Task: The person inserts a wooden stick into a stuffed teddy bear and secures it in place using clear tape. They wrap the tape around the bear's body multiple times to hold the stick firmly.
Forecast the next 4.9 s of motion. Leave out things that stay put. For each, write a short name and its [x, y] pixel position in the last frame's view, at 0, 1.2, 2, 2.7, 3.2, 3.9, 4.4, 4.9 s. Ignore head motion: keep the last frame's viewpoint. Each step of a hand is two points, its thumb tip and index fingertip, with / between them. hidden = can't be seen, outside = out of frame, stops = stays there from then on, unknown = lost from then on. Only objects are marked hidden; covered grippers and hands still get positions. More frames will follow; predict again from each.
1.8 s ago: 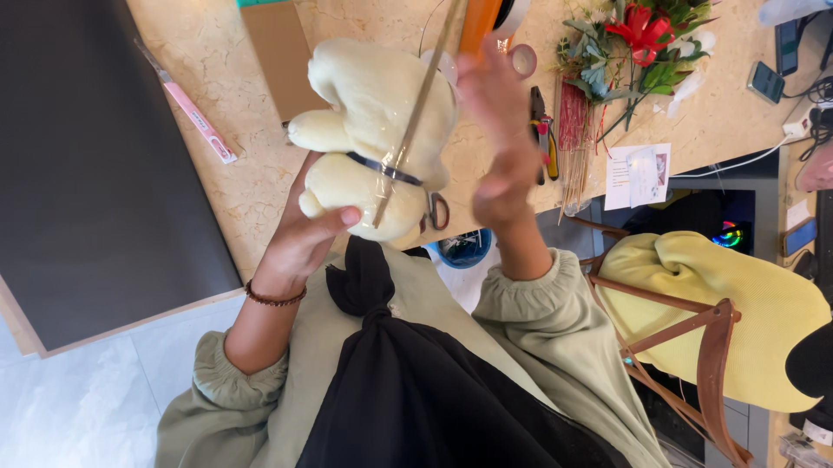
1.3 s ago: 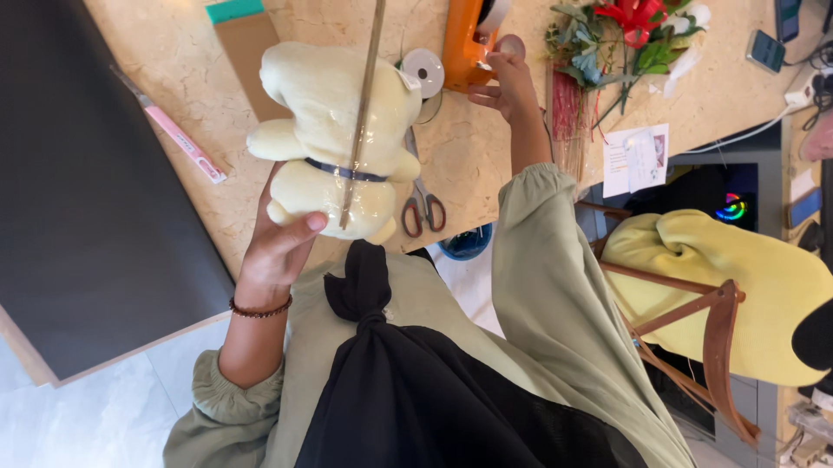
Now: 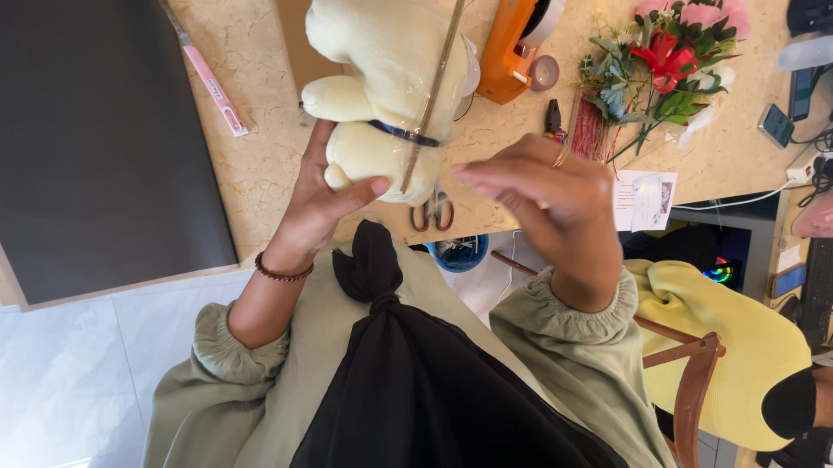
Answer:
cream teddy bear: [388, 94] [381, 96] [362, 94] [370, 94] [375, 89] [370, 90] [368, 97] [372, 100]
thin wooden stick: [433, 94] [429, 96] [404, 92] [381, 77] [376, 68] [390, 84] [396, 88] [395, 93]
left hand: [383, 187]/[360, 104] [385, 181]/[353, 109] [344, 184]/[336, 113] [336, 140]/[338, 93] [339, 137]/[342, 96] [351, 153]/[340, 101] stops
right hand: [475, 180]/[458, 176] [384, 153]/[458, 123] [355, 233]/[349, 175] [524, 80]/[525, 76] [538, 78]/[528, 74] [494, 122]/[483, 112] [419, 151]/[436, 118] [411, 146]/[456, 104]

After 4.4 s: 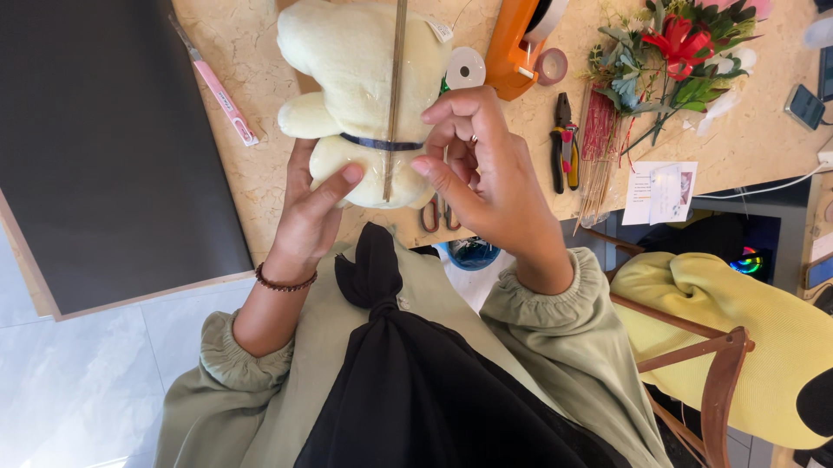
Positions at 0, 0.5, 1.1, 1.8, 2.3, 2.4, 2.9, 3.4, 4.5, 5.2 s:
cream teddy bear: [368, 104] [373, 107] [342, 94] [349, 89] [365, 96] [372, 100] [373, 106] [366, 99] [382, 114] [374, 100]
thin wooden stick: [396, 94] [396, 98] [360, 88] [381, 76] [399, 79] [405, 86] [418, 89] [421, 89] [383, 93] [416, 75]
left hand: [357, 166]/[340, 109] [354, 167]/[342, 114] [331, 150]/[311, 102] [347, 147]/[324, 94] [359, 159]/[342, 102] [364, 161]/[346, 103] [377, 176]/[351, 114] [382, 180]/[358, 119] [345, 165]/[353, 116] [359, 165]/[351, 111]
right hand: [417, 158]/[434, 124] [412, 151]/[456, 106] [497, 127]/[504, 94] [544, 75]/[537, 68] [551, 71]/[537, 78] [526, 86]/[510, 94] [429, 131]/[458, 138] [413, 129]/[452, 138] [445, 126]/[488, 112] [536, 57]/[533, 64]

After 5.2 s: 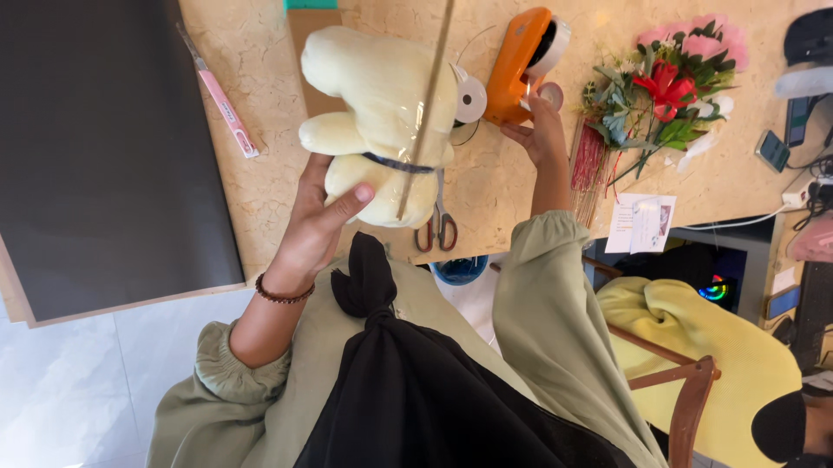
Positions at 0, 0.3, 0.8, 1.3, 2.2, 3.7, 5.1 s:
cream teddy bear: [384, 125] [384, 122] [387, 125] [414, 223] [418, 215] [401, 155] [408, 186]
thin wooden stick: [427, 104] [426, 101] [436, 119] [452, 246] [464, 232] [472, 142] [479, 182]
left hand: [366, 188]/[359, 133] [355, 173]/[357, 127] [371, 179]/[363, 131] [397, 210]/[419, 192] [388, 216]/[411, 194] [359, 188]/[368, 148] [361, 227]/[373, 178]
right hand: [534, 87]/[530, 92] [537, 115]/[530, 104] [572, 96]/[543, 94] [457, 224]/[436, 203] [443, 222]/[502, 129] [615, 92]/[602, 96] [468, 127]/[543, 75]

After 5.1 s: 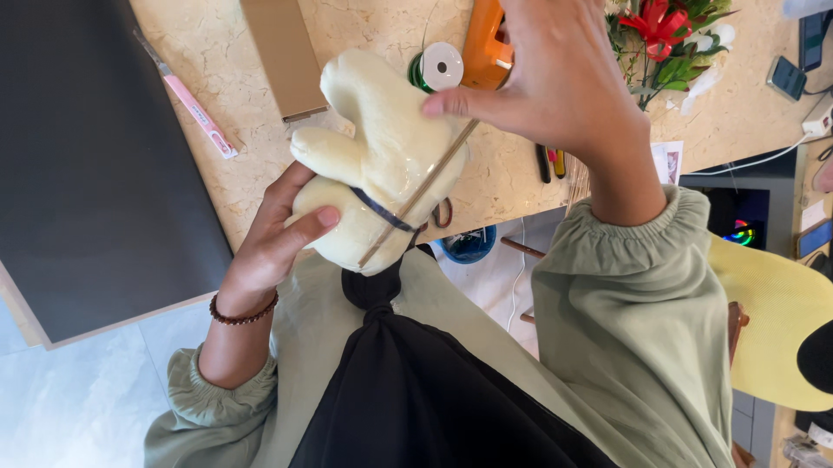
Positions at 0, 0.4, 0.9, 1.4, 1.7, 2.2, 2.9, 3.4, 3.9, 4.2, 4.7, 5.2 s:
cream teddy bear: [380, 162] [361, 166] [356, 154] [347, 155] [348, 154] [352, 158] [354, 161] [377, 165] [372, 159] [369, 155] [361, 161] [360, 171]
thin wooden stick: [453, 148] [416, 132] [392, 119] [379, 112] [379, 105] [385, 112] [387, 121] [434, 134] [426, 131] [426, 133] [419, 137] [423, 141]
left hand: [335, 211]/[344, 159] [304, 203]/[320, 154] [296, 190]/[318, 144] [288, 190]/[312, 149] [288, 188]/[314, 148] [294, 186]/[316, 146] [294, 193]/[317, 151] [315, 187]/[344, 148] [323, 207]/[331, 152] [330, 216]/[329, 157] [327, 235]/[327, 169] [310, 235]/[321, 174]
right hand: [426, 88]/[497, 17] [579, 34]/[588, 25] [511, 57]/[508, 61] [509, 48]/[512, 59] [505, 48]/[509, 58] [524, 36]/[523, 40] [500, 107]/[502, 104] [511, 128]/[494, 141] [474, 139]/[492, 121] [451, 139]/[487, 126] [404, 149]/[472, 115] [444, 150]/[413, 98]

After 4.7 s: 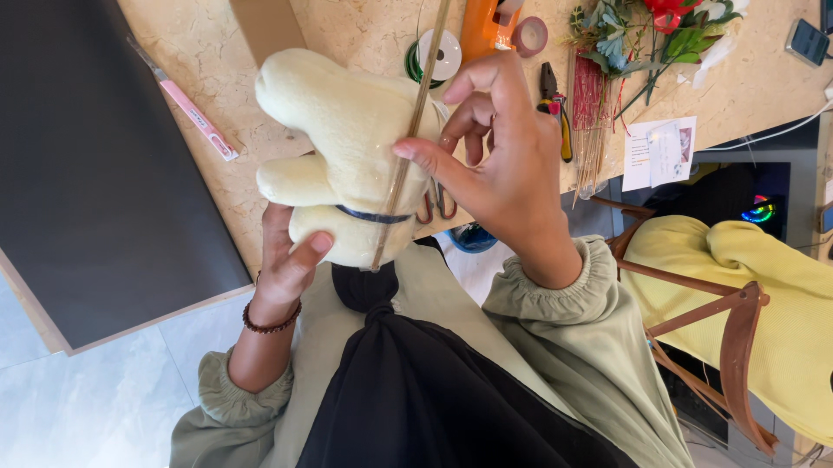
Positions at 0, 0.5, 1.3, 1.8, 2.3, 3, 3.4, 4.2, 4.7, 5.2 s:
cream teddy bear: [354, 159] [354, 168] [348, 147] [330, 132] [318, 118] [328, 124] [340, 132] [352, 139] [349, 147] [366, 164]
thin wooden stick: [414, 130] [418, 134] [402, 107] [333, 86] [302, 69] [321, 76] [369, 95] [404, 104] [388, 108] [385, 118]
left hand: [325, 234]/[323, 167] [308, 235]/[317, 172] [316, 219]/[320, 160] [273, 158]/[290, 129] [251, 142]/[285, 114] [264, 152]/[298, 121] [298, 182]/[305, 123] [330, 210]/[320, 150] [312, 212]/[313, 153] [298, 166]/[345, 147]
right hand: [394, 144]/[464, 105] [435, 143]/[402, 90] [379, 235]/[377, 125] [522, 36]/[556, 22] [508, 35]/[511, 37] [492, 74]/[494, 76] [526, 62]/[512, 40] [375, 157]/[422, 76] [420, 105]/[454, 39] [489, 88]/[448, 69]

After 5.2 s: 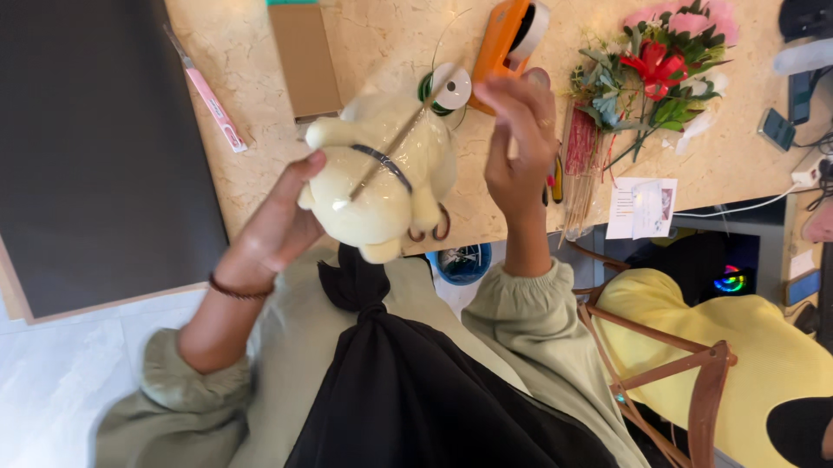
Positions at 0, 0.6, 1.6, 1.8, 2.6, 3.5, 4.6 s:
cream teddy bear: [381, 169] [448, 163] [503, 332] [544, 339] [494, 241] [530, 265] [495, 212]
thin wooden stick: [406, 130] hidden hidden [509, 289] [436, 204] [508, 207] [413, 137]
left hand: [321, 158]/[363, 152] [356, 192]/[420, 187] [533, 368]/[553, 288] [515, 322]/[532, 307] [495, 226]/[567, 263] [563, 295]/[627, 308] [475, 192]/[525, 192]
right hand: [504, 115]/[472, 92] [462, 191]/[482, 150] [517, 257]/[518, 214] [537, 127]/[539, 107] [522, 127]/[518, 130] [558, 321]/[636, 269] [555, 258]/[580, 227]

